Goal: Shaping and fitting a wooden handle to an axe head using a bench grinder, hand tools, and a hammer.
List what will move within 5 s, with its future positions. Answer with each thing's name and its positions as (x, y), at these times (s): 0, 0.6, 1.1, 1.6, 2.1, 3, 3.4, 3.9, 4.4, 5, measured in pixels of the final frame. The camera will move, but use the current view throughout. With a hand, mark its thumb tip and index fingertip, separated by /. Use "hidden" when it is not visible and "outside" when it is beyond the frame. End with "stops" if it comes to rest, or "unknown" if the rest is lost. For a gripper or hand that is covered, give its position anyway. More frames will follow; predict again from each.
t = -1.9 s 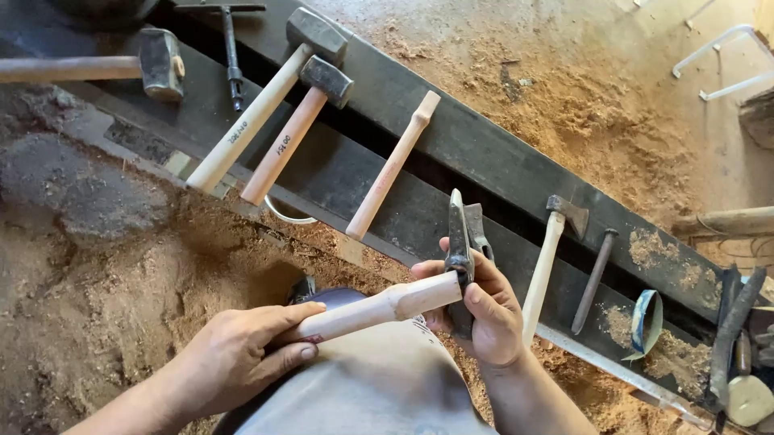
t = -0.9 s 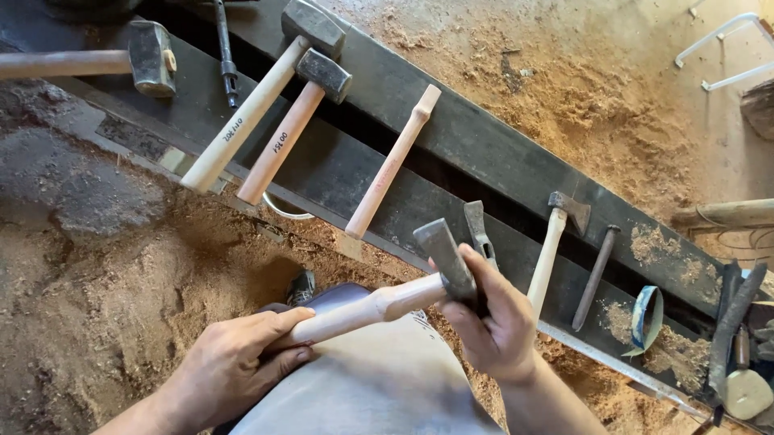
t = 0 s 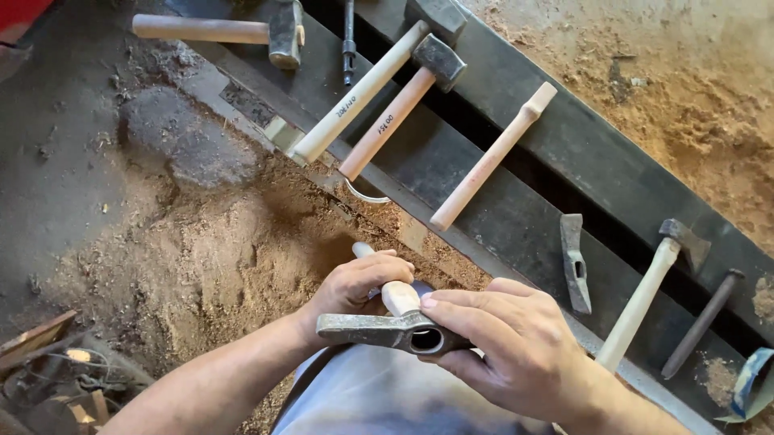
pale wooden handle with red lettering: (385, 277) (373, 280) (368, 285) (363, 289) (384, 294) (379, 286) (382, 284) (363, 287) (356, 280) (367, 332)
dark steel axe head with oval eye: (420, 335) (399, 344) (388, 351) (466, 337) (427, 349) (412, 333) (410, 325) (479, 268) (516, 230) (517, 241)
left hand: (408, 305)/(410, 285) (398, 302)/(398, 286) (392, 309)/(393, 290) (387, 303)/(388, 292) (404, 319)/(407, 302) (400, 313)/(402, 293) (401, 312)/(403, 294) (390, 301)/(390, 283) (369, 295)/(358, 292) (391, 334)/(374, 343)
right hand: (419, 348)/(426, 304) (402, 357)/(408, 315) (393, 364)/(398, 323) (449, 354)/(470, 306) (423, 371)/(432, 320) (410, 355)/(415, 302) (409, 345)/(415, 303) (476, 282)/(487, 257) (512, 243)/(527, 233) (508, 266)/(529, 234)

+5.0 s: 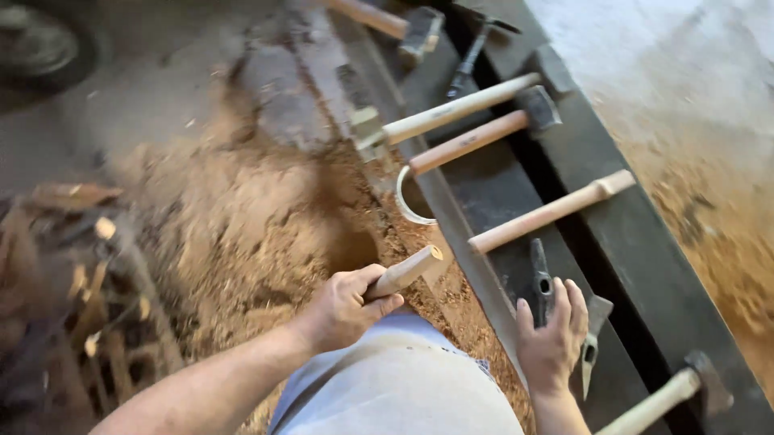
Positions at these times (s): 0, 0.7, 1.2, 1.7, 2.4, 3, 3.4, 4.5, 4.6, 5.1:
pale wooden handle with red lettering: (379, 288) outside outside outside outside outside outside outside outside outside
left hand: (398, 300)/(380, 300) outside outside outside outside outside outside outside outside outside
right hand: (524, 304)/(558, 282) (291, 414)/(276, 363) (240, 292)/(236, 290) unknown

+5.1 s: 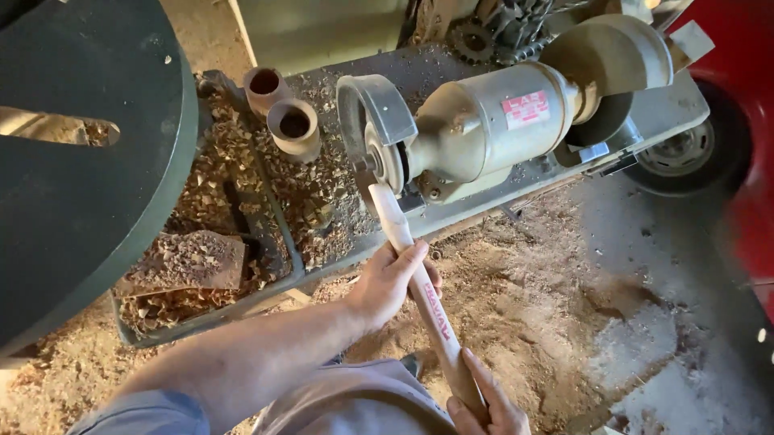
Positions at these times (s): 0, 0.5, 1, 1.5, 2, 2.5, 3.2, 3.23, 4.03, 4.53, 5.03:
left hand: (423, 245)/(432, 271) (424, 233)/(424, 257) (418, 238)/(434, 257) (414, 231)/(440, 267) (414, 234)/(433, 262) (425, 226)/(428, 256) (424, 236)/(439, 260) (424, 236)/(440, 260) (420, 237)/(435, 260) stops
right hand: (455, 401)/(465, 352) (467, 401)/(461, 349) (457, 395)/(468, 354) (466, 384)/(463, 364) (458, 400)/(473, 351) (477, 381)/(452, 349) (469, 389)/(481, 353) (467, 389)/(480, 354) (469, 403)/(476, 355) (457, 388)/(471, 354) (459, 403)/(473, 357)

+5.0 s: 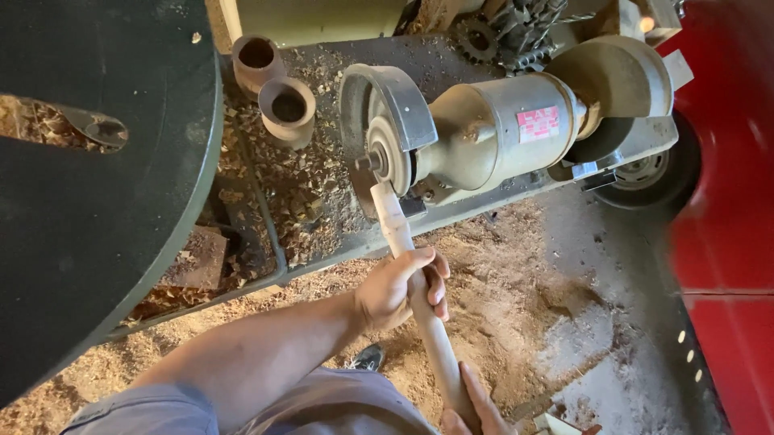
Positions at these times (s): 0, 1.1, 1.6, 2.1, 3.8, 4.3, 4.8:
right hand: (444, 412)/(459, 365) (449, 400)/(469, 377) (447, 410)/(454, 366) (472, 395)/(423, 388) unknown

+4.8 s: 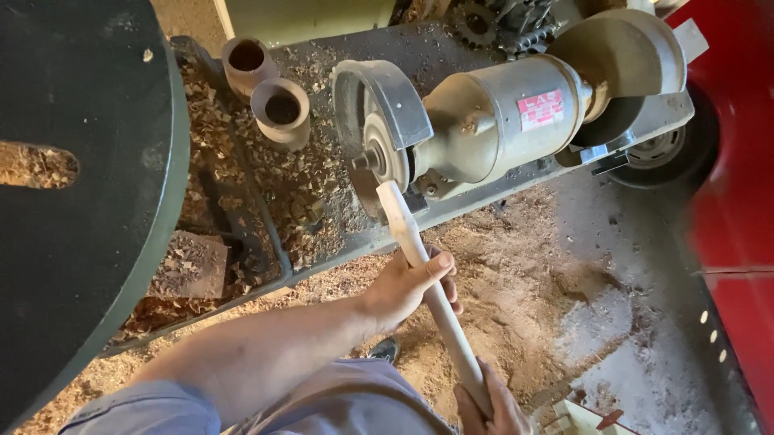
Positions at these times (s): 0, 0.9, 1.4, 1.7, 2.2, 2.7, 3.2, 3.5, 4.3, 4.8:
pale wooden handle with red lettering: (437, 300) (446, 294) (423, 316) (422, 308) stops
left hand: (448, 259)/(449, 279) (457, 244)/(457, 263) (451, 263)/(440, 279) (445, 259)/(434, 277) (445, 259)/(432, 278) (435, 255)/(432, 272) (428, 254)/(425, 264) (426, 254)/(424, 265) (434, 259)/(421, 256) (436, 260)/(431, 264)
right hand: (460, 387)/(482, 361) (474, 385)/(480, 337) (434, 412)/(432, 368) (442, 406)/(425, 375) (436, 405)/(453, 366) (446, 405)/(439, 379) (458, 401)/(433, 376) (462, 395)/(423, 377) (447, 404)/(445, 349) (438, 403)/(453, 347)

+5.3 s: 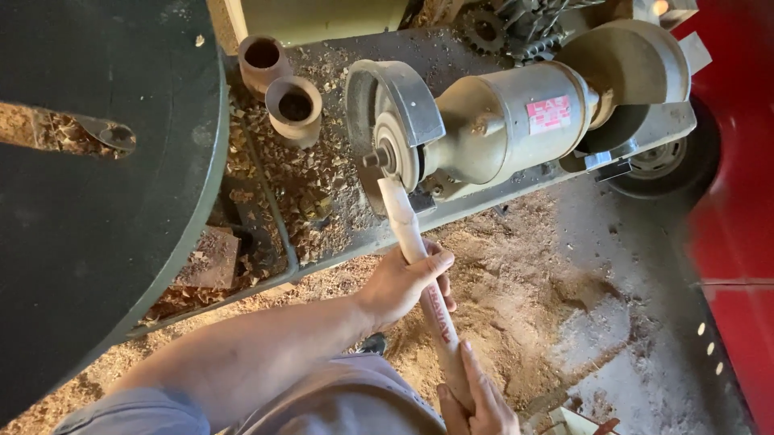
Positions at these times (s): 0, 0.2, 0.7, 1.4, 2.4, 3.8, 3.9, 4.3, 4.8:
left hand: (448, 259)/(444, 270) (452, 256)/(447, 272) (454, 245)/(445, 271) (438, 241)/(435, 267) (444, 250)/(430, 257) (429, 247)/(428, 254) (431, 248)/(427, 252) (438, 250)/(428, 252) (442, 244)/(430, 256)
right hand: (444, 390)/(470, 352) (444, 394)/(466, 345) (446, 384)/(466, 346) (457, 384)/(457, 347) (439, 391)/(442, 347) (463, 382)/(442, 354) (464, 381)/(435, 357) (444, 391)/(437, 360) (453, 375)/(427, 352)

